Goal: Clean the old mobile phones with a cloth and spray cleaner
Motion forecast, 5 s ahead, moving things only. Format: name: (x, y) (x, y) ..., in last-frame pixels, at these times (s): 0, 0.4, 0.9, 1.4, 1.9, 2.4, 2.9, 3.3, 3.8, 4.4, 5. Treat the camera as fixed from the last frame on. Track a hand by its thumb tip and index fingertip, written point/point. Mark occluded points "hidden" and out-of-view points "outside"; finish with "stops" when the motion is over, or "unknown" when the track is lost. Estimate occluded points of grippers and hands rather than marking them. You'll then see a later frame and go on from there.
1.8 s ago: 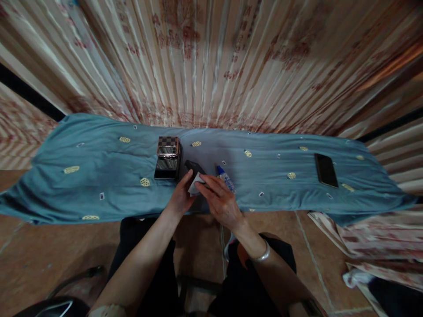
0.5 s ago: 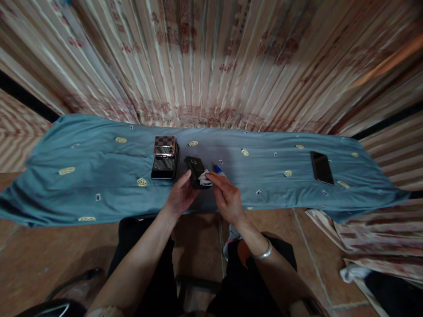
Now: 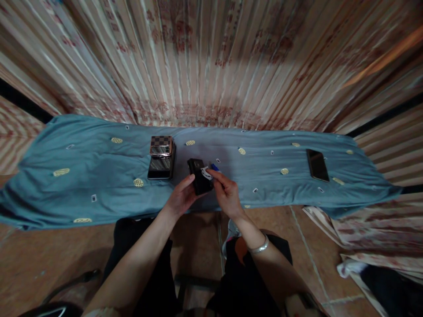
black mobile phone: (199, 175) (205, 182) (209, 187) (209, 187) (204, 182) (203, 182) (200, 178) (196, 175) (198, 177) (200, 179) (201, 184)
small white cleaning cloth: (206, 173) (209, 170) (213, 169) (215, 169) (211, 168) (215, 167) (210, 169) (208, 170) (212, 170) (200, 178) (199, 177)
left hand: (197, 175)/(202, 173) (205, 180)/(210, 177) (209, 188)/(213, 183) (208, 186)/(213, 185) (202, 179)/(208, 177) (200, 178)/(207, 176) (196, 175)/(203, 173) (190, 172)/(196, 167) (192, 173)/(198, 173) (195, 176)/(201, 175) (199, 180)/(202, 180)
right hand: (214, 180)/(204, 171) (213, 177)/(207, 168) (217, 173)/(210, 167) (218, 173)/(210, 169) (213, 175)/(208, 167) (215, 173)/(209, 170) (212, 176)/(205, 170) (213, 178)/(203, 175) (216, 177)/(208, 168) (208, 185)/(197, 175) (208, 185)/(196, 176)

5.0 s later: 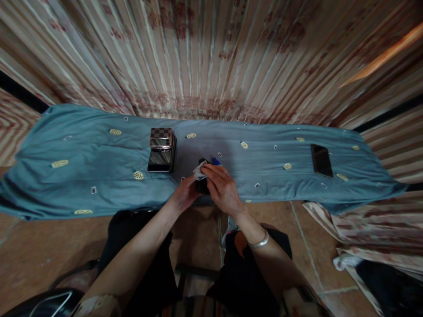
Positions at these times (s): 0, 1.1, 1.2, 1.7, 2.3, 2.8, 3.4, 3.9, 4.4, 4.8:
black mobile phone: (202, 178) (196, 167) (196, 167) (197, 167) (195, 167) (197, 166) (196, 166) (195, 164) (200, 166) (211, 176)
small white cleaning cloth: (200, 171) (206, 178) (206, 178) (200, 179) (203, 177) (197, 179) (196, 177) (206, 176) (209, 169) (216, 162)
left hand: (200, 174)/(203, 173) (189, 163)/(197, 162) (189, 162)/(198, 162) (193, 163)/(199, 166) (190, 162)/(199, 164) (192, 165)/(199, 167) (191, 165)/(198, 165) (188, 158)/(197, 160) (198, 164)/(205, 164) (211, 177)/(212, 175)
right hand: (209, 179)/(197, 169) (214, 182)/(202, 180) (215, 181)/(204, 180) (210, 184)/(197, 179) (213, 181)/(200, 174) (208, 185)/(195, 177) (205, 186)/(192, 177) (216, 180)/(203, 175) (217, 176)/(206, 167) (221, 168)/(214, 161)

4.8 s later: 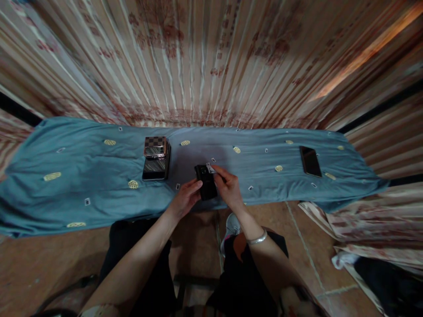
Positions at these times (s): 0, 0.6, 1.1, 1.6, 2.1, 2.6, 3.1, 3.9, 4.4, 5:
black mobile phone: (206, 181) (207, 186) (202, 186) (197, 172) (193, 172) (196, 176) (201, 177) (203, 181) (206, 186) (201, 190)
small white cleaning cloth: (210, 168) (208, 168) (200, 171) (193, 183) (194, 184) (202, 176) (210, 169) (216, 165) (205, 165) (200, 176)
left hand: (205, 182)/(206, 181) (208, 185)/(208, 187) (200, 179)/(200, 180) (193, 169)/(194, 175) (192, 167)/(194, 174) (192, 169)/(199, 170) (196, 172)/(200, 174) (204, 178)/(205, 181) (208, 183)/(209, 187) (205, 181)/(205, 182)
right hand: (214, 174)/(207, 167) (214, 173)/(205, 167) (210, 180)/(198, 171) (202, 188)/(189, 185) (204, 190)/(191, 187) (210, 182)/(198, 176) (214, 174)/(206, 166) (219, 169)/(212, 164) (212, 170)/(204, 165) (207, 179)/(196, 177)

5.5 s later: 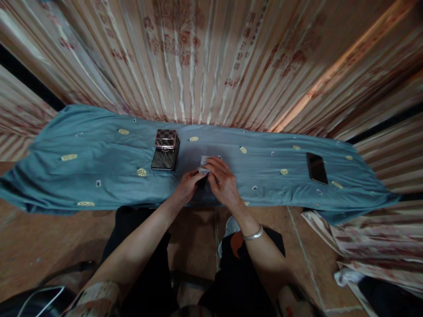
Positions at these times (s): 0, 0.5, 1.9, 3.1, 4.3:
black mobile phone: (202, 180) (204, 178) (191, 167) (191, 163) (199, 175)
small white cleaning cloth: (204, 166) (206, 163) (200, 167) (189, 175) (203, 160)
left hand: (209, 173)/(208, 173) (199, 164)/(204, 169) (186, 163)/(194, 160) (190, 160)/(190, 161) (198, 165)/(202, 164)
right hand: (211, 173)/(200, 167) (213, 171)/(203, 164) (205, 174)/(198, 168) (199, 181)/(186, 174) (211, 169)/(201, 158)

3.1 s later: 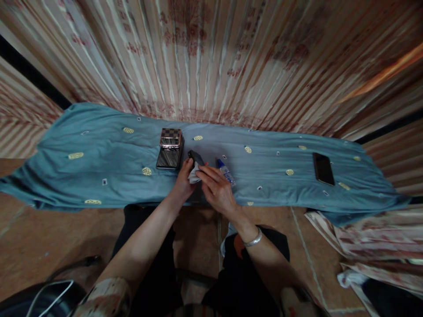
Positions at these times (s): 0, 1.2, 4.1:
black mobile phone: (196, 162) (204, 174) (202, 165)
small white cleaning cloth: (194, 174) (208, 159) (198, 168)
left hand: (195, 159)/(195, 161) (203, 165)/(207, 164) (198, 157)/(201, 161)
right hand: (205, 180)/(191, 173) (216, 168)/(206, 157) (205, 173)/(199, 165)

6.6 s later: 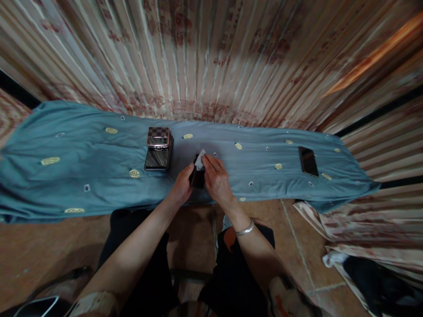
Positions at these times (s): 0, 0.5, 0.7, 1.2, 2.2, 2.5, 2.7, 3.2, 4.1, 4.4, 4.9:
black mobile phone: (197, 173) (192, 164) (195, 168) (194, 169) (195, 173) (191, 168) (192, 170) (194, 175) (200, 178) (202, 172) (194, 171)
small white cleaning cloth: (200, 160) (186, 171) (190, 166) (201, 161) (197, 165) (199, 165) (196, 165) (196, 165) (206, 162) (210, 163) (202, 160)
left hand: (194, 162)/(199, 166) (186, 160)/(189, 164) (192, 162)/(194, 165) (190, 160)/(195, 164) (193, 161)/(196, 166) (187, 158)/(192, 163) (189, 160)/(194, 163) (196, 166)/(198, 160) (206, 171)/(205, 164) (204, 169)/(205, 164) (190, 163)/(196, 162)
right hand: (207, 169)/(199, 157) (196, 179)/(182, 170) (199, 175)/(189, 164) (207, 169)/(199, 160) (203, 172)/(193, 164) (206, 171)/(198, 164) (204, 172)/(194, 163) (204, 173)/(192, 164) (213, 167)/(202, 159) (215, 167)/(205, 160) (207, 169)/(200, 156)

